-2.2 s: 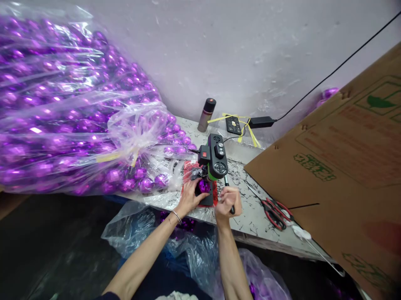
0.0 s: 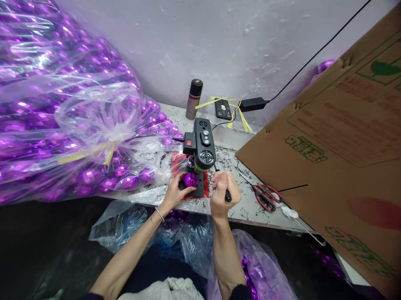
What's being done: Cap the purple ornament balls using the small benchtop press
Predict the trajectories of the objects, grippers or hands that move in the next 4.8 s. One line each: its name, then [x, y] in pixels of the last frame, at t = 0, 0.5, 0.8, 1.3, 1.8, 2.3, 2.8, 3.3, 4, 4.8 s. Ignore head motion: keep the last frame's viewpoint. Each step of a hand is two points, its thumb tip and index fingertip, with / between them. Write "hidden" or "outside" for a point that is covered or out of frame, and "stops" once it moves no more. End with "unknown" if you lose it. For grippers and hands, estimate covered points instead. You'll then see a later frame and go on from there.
shiny purple ornament ball: [190, 180] [194, 178] [193, 176] [193, 177] [193, 177] [192, 178] [176, 226] [162, 236] hidden hidden
black press lever handle: [226, 193] [227, 194] [225, 195] [216, 199] [215, 199] [219, 198] [221, 194] [219, 195] [223, 195] [228, 190]
left hand: [194, 187]/[187, 174] [197, 186]/[191, 173] [197, 183]/[191, 170] [196, 183]/[190, 171] [196, 183]/[190, 171] [198, 182]/[192, 170] [171, 164]/[172, 157] [173, 147]/[168, 146] [194, 181]/[189, 168] [196, 182]/[189, 169]
right hand: [221, 175]/[211, 189] [221, 176]/[212, 190] [220, 179]/[211, 191] [213, 190]/[204, 196] [215, 191]/[205, 196] [219, 186]/[209, 194] [218, 181]/[208, 192] [217, 182]/[207, 193] [219, 179]/[209, 191] [225, 170]/[214, 187]

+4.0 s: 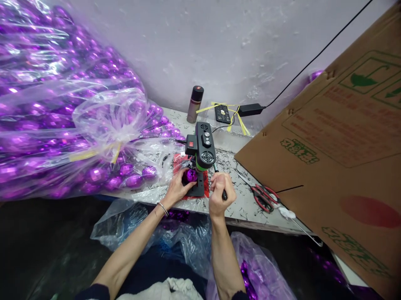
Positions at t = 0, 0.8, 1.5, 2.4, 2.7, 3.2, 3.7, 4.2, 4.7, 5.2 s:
shiny purple ornament ball: [191, 175] [194, 175] [195, 177] [194, 177] [195, 177] [194, 176] [179, 212] [165, 225] hidden hidden
shiny purple ornament ball: hidden hidden hidden hidden hidden hidden hidden hidden [155, 174] [177, 176]
black press lever handle: [223, 192] [228, 186] [227, 188] [216, 197] [216, 197] [216, 195] [222, 194] [220, 194] [220, 194] [224, 190]
left hand: [195, 182]/[190, 169] [197, 183]/[190, 170] [197, 186]/[191, 173] [196, 186]/[190, 173] [196, 185]/[191, 174] [197, 185]/[192, 173] [181, 222]/[185, 207] [151, 161]/[152, 165] [160, 180]/[158, 167] [179, 176]/[179, 167]
right hand: [220, 177]/[211, 188] [225, 168]/[215, 184] [224, 172]/[214, 187] [215, 188]/[205, 194] [215, 189]/[206, 194] [218, 188]/[207, 195] [221, 179]/[210, 190] [219, 180]/[209, 191] [219, 182]/[209, 192] [221, 175]/[211, 187]

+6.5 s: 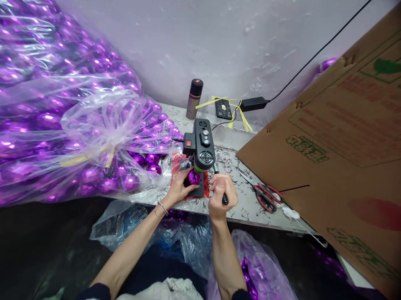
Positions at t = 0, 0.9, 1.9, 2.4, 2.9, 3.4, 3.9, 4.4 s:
shiny purple ornament ball: [194, 177] [193, 177] [190, 182] [159, 243] hidden hidden hidden hidden
shiny purple ornament ball: hidden hidden hidden [153, 167] [165, 175] [190, 178] stops
black press lever handle: [224, 195] [215, 200] [229, 189] [221, 195] [222, 196] [222, 196] [219, 197] [215, 199]
left hand: [198, 185]/[193, 168] [196, 185]/[193, 170] [196, 189]/[193, 172] [158, 160]/[159, 153] [173, 177]/[167, 161] [195, 185]/[191, 169] stops
right hand: [219, 179]/[210, 191] [214, 191]/[205, 196] [225, 173]/[214, 188] [219, 180]/[209, 192] [220, 180]/[210, 192] [219, 181]/[209, 193] [217, 184]/[207, 193] [214, 190]/[204, 196]

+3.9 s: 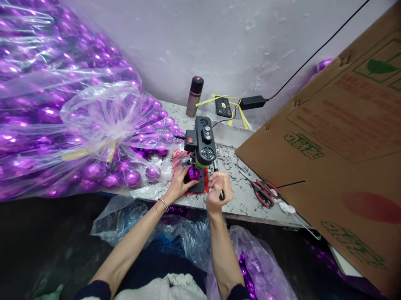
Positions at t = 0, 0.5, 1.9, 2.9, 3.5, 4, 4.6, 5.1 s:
shiny purple ornament ball: [194, 173] [193, 173] [167, 220] hidden hidden hidden hidden hidden
left hand: [197, 180]/[193, 166] [197, 181]/[193, 166] [171, 147]/[168, 146] [196, 180]/[192, 166] [198, 180]/[194, 165] [199, 181]/[194, 166] [199, 181]/[195, 166] [201, 181]/[197, 165]

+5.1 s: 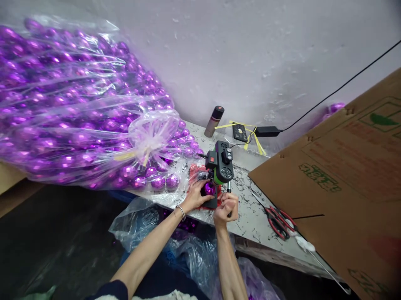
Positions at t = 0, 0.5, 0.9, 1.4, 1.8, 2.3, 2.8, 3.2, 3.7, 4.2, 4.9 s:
shiny purple ornament ball: [209, 188] [190, 216] hidden hidden hidden hidden hidden hidden hidden hidden hidden
shiny purple ornament ball: hidden hidden hidden [182, 175] [196, 185] [204, 188] [207, 189] [207, 189] [208, 189] [208, 189] hidden
black press lever handle: [229, 210] [241, 206] [239, 207] [239, 207] [246, 202] [243, 204] [239, 207] [232, 210] [231, 211] [246, 204] [239, 207]
left hand: [213, 197]/[211, 181] [190, 192]/[188, 178] [173, 162]/[175, 157] [185, 181]/[181, 166] [196, 184]/[196, 177] [208, 194]/[201, 180] [211, 196]/[206, 181] [211, 196]/[206, 182] [211, 196]/[207, 182] [211, 197]/[207, 182] [176, 183]/[184, 178]
right hand: [232, 201]/[221, 207] [241, 190]/[229, 201] [237, 193]/[227, 202] [237, 192]/[227, 202] [244, 185]/[233, 198] [239, 189]/[230, 201] [236, 194]/[226, 202] [232, 201]/[221, 206] [232, 202]/[221, 207] [246, 188]/[232, 200] [238, 193]/[227, 202]

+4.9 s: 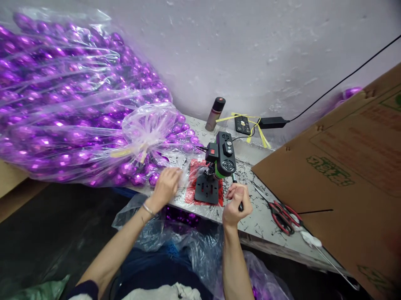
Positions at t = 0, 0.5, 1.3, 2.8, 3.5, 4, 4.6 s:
shiny purple ornament ball: hidden [166, 160] [208, 184] [208, 185] [210, 183] [190, 214] hidden
black press lever handle: [240, 203] [238, 203] [246, 199] [232, 207] [233, 205] [240, 201] [239, 203]
left hand: [176, 179]/[184, 173] [170, 167]/[167, 161] [211, 192]/[207, 178] [212, 192]/[208, 177] [214, 191]/[210, 176] [187, 193]/[188, 178] [171, 177]/[174, 166]
right hand: [239, 189]/[227, 198] [237, 190]/[226, 199] [244, 183]/[233, 196] [231, 198]/[221, 202] [235, 194]/[224, 201] [239, 186]/[228, 197] [238, 188]/[227, 198]

